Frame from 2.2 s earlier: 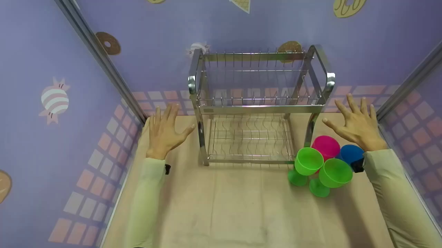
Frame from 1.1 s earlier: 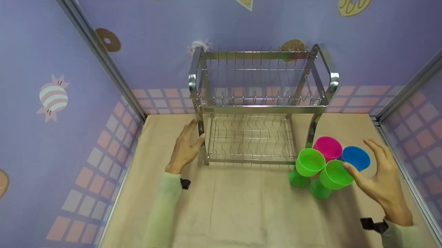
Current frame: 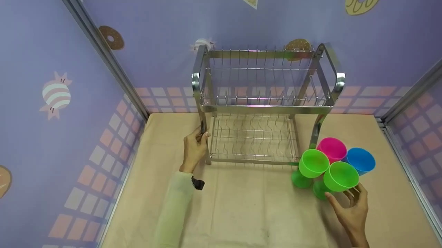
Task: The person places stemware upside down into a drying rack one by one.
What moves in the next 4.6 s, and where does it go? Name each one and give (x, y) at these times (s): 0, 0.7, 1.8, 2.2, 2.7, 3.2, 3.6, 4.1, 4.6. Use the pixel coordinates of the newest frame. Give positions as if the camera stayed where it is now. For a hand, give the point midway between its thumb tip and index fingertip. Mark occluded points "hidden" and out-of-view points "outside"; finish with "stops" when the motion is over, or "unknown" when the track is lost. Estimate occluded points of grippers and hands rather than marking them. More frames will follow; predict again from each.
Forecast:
green plastic goblet: (338, 180) (338, 180) (353, 180) (346, 168) (319, 154) (303, 150) (290, 149) (281, 150) (277, 151)
left hand: (206, 127) (206, 129) (201, 131) (200, 131) (222, 139) (242, 142) (255, 144) (259, 145) (259, 145)
right hand: (337, 184) (334, 181) (346, 181) (344, 171) (321, 153) (305, 146) (291, 145) (282, 146) (277, 146)

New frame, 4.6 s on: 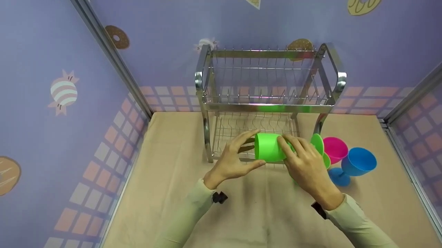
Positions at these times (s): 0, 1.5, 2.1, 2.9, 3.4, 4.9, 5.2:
green plastic goblet: (278, 148) (283, 144) (285, 138) (299, 101) (309, 69) (310, 58) (309, 59)
left hand: (260, 143) (261, 142) (255, 140) (206, 128) (204, 129) (207, 131) (207, 130)
right hand: (278, 144) (286, 139) (288, 134) (299, 96) (304, 66) (305, 51) (307, 51)

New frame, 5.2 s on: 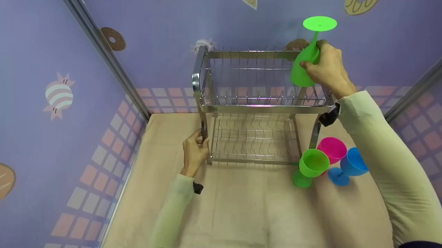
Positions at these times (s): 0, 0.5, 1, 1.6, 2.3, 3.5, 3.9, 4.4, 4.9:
right hand: (304, 51) (306, 51) (312, 48) (340, 63) (368, 92) (376, 150) (373, 160) (356, 167) (351, 165)

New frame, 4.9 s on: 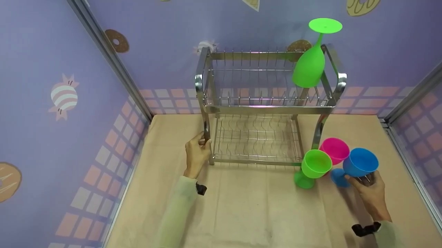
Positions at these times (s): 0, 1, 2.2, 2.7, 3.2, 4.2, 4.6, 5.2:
blue plastic goblet: (358, 165) (369, 166) (344, 156) (312, 158) (301, 157) (285, 159) (281, 159) (279, 158)
left hand: (208, 134) (208, 135) (217, 139) (242, 150) (257, 155) (266, 155) stops
right hand: (353, 165) (363, 167) (346, 160) (312, 157) (301, 158) (283, 158) (278, 159) (282, 158)

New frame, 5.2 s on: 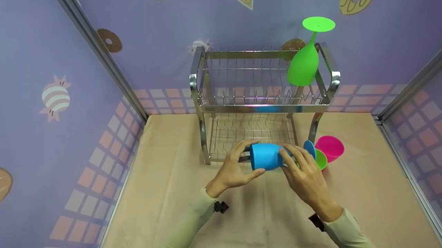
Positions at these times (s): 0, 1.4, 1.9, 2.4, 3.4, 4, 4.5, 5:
blue plastic goblet: (274, 156) (281, 154) (281, 153) (285, 144) (286, 88) (279, 47) (275, 47) (272, 55)
left hand: (260, 153) (264, 153) (263, 152) (242, 146) (201, 133) (205, 135) stops
right hand: (278, 156) (283, 149) (286, 146) (288, 136) (282, 80) (274, 38) (271, 38) (269, 44)

